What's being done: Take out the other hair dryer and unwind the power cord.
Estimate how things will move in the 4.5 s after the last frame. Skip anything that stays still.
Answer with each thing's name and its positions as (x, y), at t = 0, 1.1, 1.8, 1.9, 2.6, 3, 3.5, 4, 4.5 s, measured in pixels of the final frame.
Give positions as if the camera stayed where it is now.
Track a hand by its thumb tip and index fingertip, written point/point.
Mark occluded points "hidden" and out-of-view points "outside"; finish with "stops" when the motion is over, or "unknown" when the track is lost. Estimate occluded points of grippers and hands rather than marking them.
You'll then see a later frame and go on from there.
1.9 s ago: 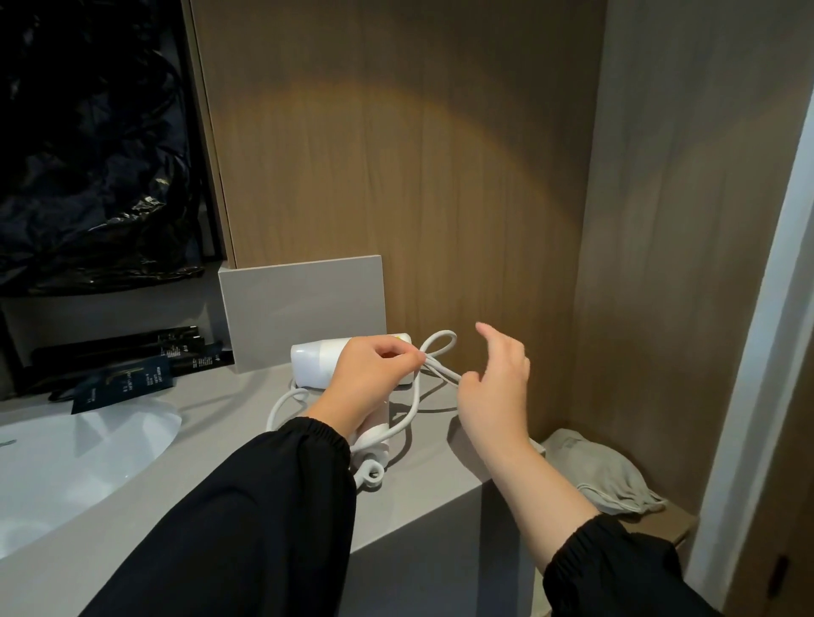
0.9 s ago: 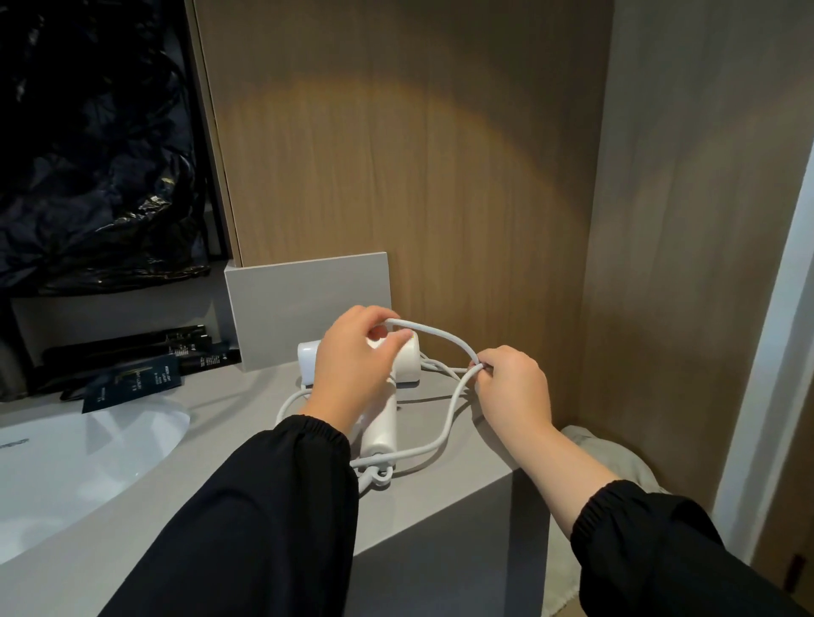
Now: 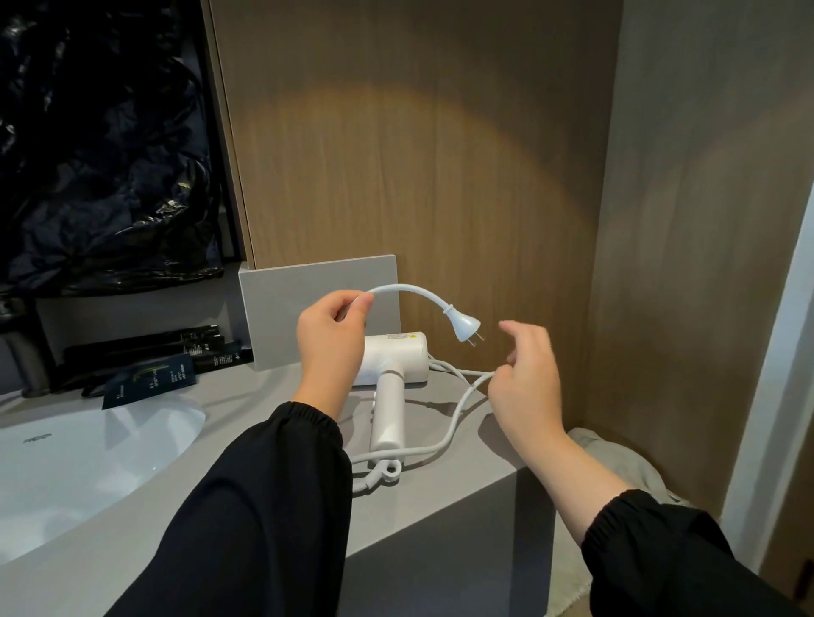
white folding hair dryer: (387, 364) (387, 364) (359, 361) (351, 357) (374, 361) (372, 359) (368, 359) (371, 359) (380, 369)
white power cord with plug: (460, 405) (530, 405) (506, 397) (512, 397) (463, 376) (449, 363) (440, 363) (436, 366) (415, 345)
left hand: (364, 293)/(374, 301) (473, 353)/(479, 398) (406, 386)/(424, 357) (397, 384)/(413, 352) (357, 400)/(387, 343) (360, 398)/(392, 345) (362, 394)/(366, 343) (344, 401)/(351, 389) (336, 408)/(345, 396)
right hand: (505, 363)/(499, 320) (561, 364)/(548, 356) (516, 395)/(507, 403) (523, 397)/(505, 386) (477, 388)/(485, 382) (450, 373)/(478, 385) (496, 350)/(493, 373) (437, 368)/(463, 361) (426, 364)/(431, 340)

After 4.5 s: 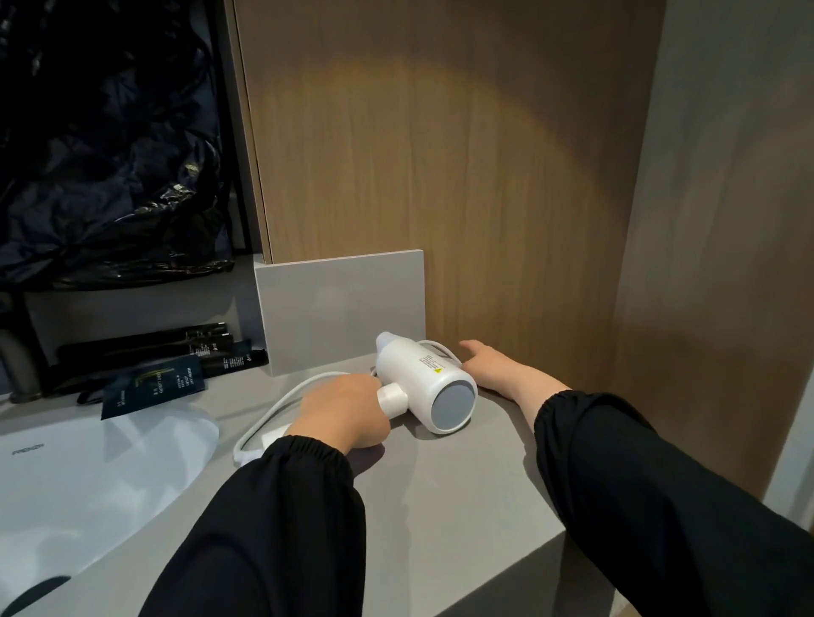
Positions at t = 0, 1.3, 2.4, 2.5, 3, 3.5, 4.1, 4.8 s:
white folding hair dryer: (417, 382) (415, 369) (418, 382) (418, 382) (414, 378) (405, 377) (364, 381) (372, 386)
white power cord with plug: (445, 350) (508, 294) (517, 308) (521, 313) (602, 306) (735, 410) outside (787, 571)
left hand: (365, 423)/(375, 410) (401, 377)/(389, 392) (397, 389)/(414, 380) (416, 406)/(431, 402) (444, 421)/(429, 423) (447, 444)/(450, 422) (424, 418)/(422, 411) outside/(667, 607)
right hand: (457, 372)/(460, 344) (518, 301)/(499, 315) (543, 302)/(513, 320) (543, 307)/(512, 324) (617, 306)/(604, 338) (673, 364)/(717, 456) (667, 477)/(693, 509) (672, 434)/(668, 457)

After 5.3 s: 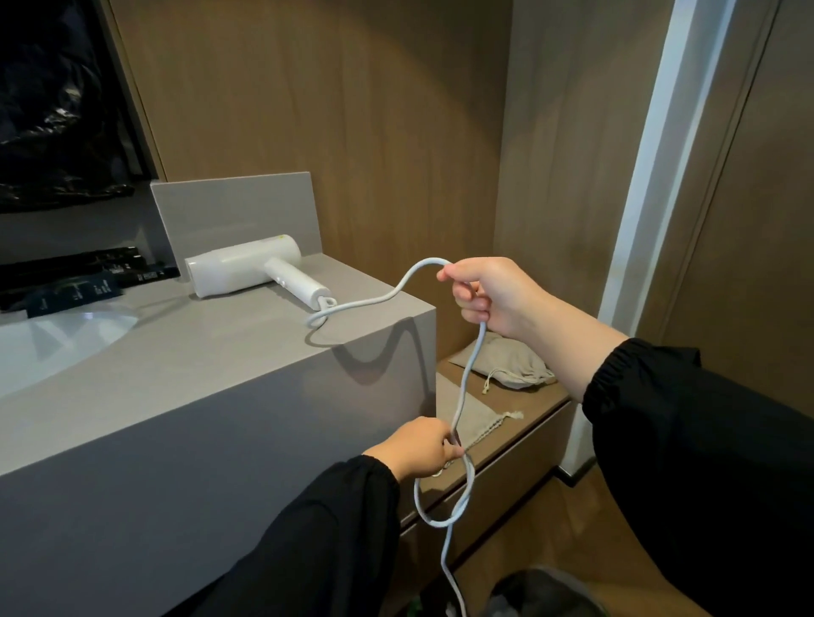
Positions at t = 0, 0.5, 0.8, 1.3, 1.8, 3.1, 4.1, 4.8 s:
white power cord with plug: (467, 375) (476, 418) (489, 435) (510, 401) (515, 404) (480, 415) (480, 408) (468, 400)
left hand: (464, 446)/(452, 454) (481, 429)/(482, 448) (479, 409)/(493, 422) (520, 441)/(517, 465) (474, 421)/(491, 375) (450, 417)/(450, 412) (460, 430)/(457, 418) (452, 411)/(450, 404)
right hand: (448, 273)/(437, 283) (521, 393)/(495, 402) (493, 460)/(478, 463) (512, 424)/(502, 432) (517, 421)/(512, 418) (493, 415)/(479, 430) (498, 392)/(491, 426) (482, 391)/(479, 424)

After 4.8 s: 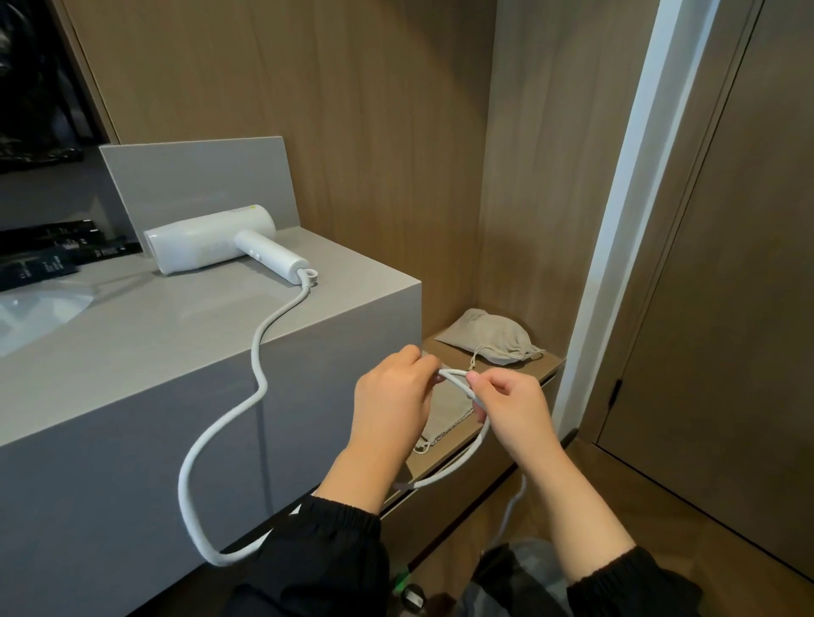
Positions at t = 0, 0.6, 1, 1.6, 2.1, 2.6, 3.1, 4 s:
white power cord with plug: (455, 378) (464, 379) (472, 386) (468, 379) (470, 377) (471, 379) (434, 465) (387, 515)
left hand: (439, 389)/(437, 382) (455, 369)/(450, 365) (462, 374)/(457, 369) (431, 345)/(433, 357) (428, 338)/(428, 339) (402, 329)/(416, 349) (417, 322)/(431, 338) (358, 311)/(349, 314)
right hand: (470, 368)/(466, 402) (484, 367)/(481, 402) (490, 366)/(488, 401) (508, 366)/(493, 397) (502, 366)/(498, 403) (516, 367)/(500, 384) (511, 335)/(474, 355) (468, 338)/(462, 360)

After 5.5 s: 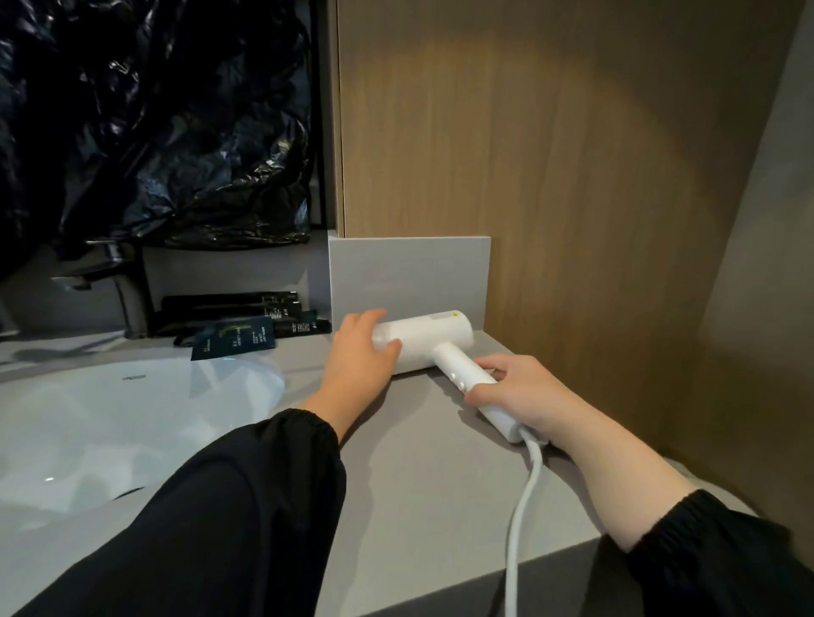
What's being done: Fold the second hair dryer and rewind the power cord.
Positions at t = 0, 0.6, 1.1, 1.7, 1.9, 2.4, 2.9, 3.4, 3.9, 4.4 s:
white folding hair dryer: (427, 343) (425, 321) (432, 315) (443, 314) (445, 315) (468, 323) (434, 350) (449, 345) (428, 344) (457, 351)
white power cord with plug: (516, 527) (521, 532) (529, 530) (528, 534) (525, 544) (522, 534) (552, 546) (557, 544) (540, 533) (548, 543)
left hand: (391, 336)/(382, 308) (388, 311)/(379, 313) (396, 305)/(382, 301) (403, 303)/(388, 299) (408, 304)/(391, 300) (439, 315)/(427, 319) (432, 318)/(428, 339) (448, 311)/(440, 333) (417, 305)/(412, 333) (435, 316)/(441, 333)
right hand: (465, 399)/(456, 373) (472, 386)/(464, 343) (482, 399)/(464, 371) (489, 397)/(475, 368) (491, 399)/(478, 370) (503, 386)/(499, 366) (494, 384)/(480, 356) (505, 374)/(493, 342) (492, 351)/(480, 372) (503, 397)/(493, 372)

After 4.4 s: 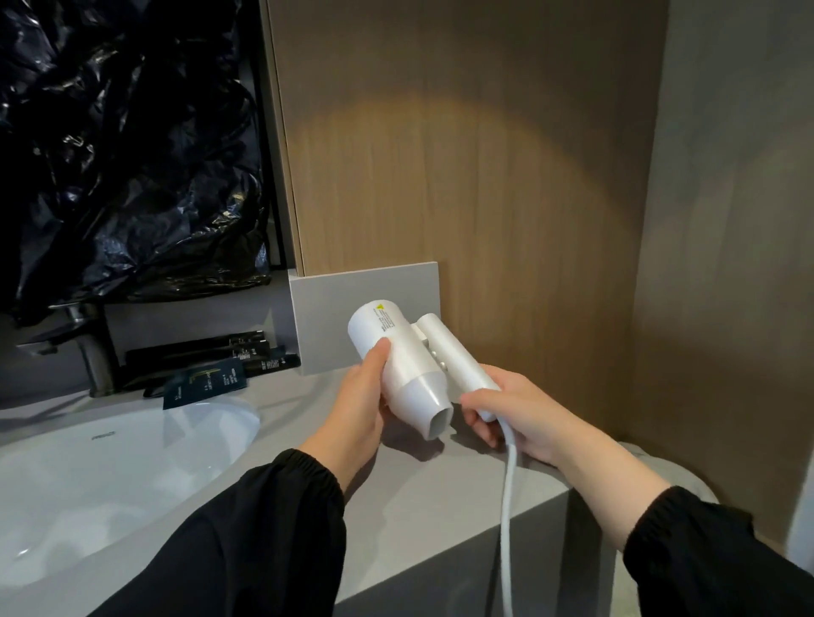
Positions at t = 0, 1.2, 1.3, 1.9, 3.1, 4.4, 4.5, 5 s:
white folding hair dryer: (410, 366) (472, 413) (476, 418) (484, 403) (528, 329) (579, 379) (593, 387) (633, 423)
white power cord with plug: (506, 522) (586, 526) (587, 530) (607, 525) (684, 516) (724, 451) (730, 451) (736, 483)
left hand: (390, 339)/(398, 353) (422, 438)/(453, 371) (428, 442)/(458, 374) (439, 440)/(458, 356) (540, 378)/(489, 327) (538, 418)/(549, 350) (546, 423)/(562, 353) (565, 441)/(612, 369)
right hand: (456, 401)/(447, 381) (541, 419)/(504, 392) (543, 419)/(506, 393) (558, 370)/(531, 374) (593, 425)/(573, 396) (603, 305)/(593, 304) (592, 307)/(626, 303) (570, 341)/(614, 335)

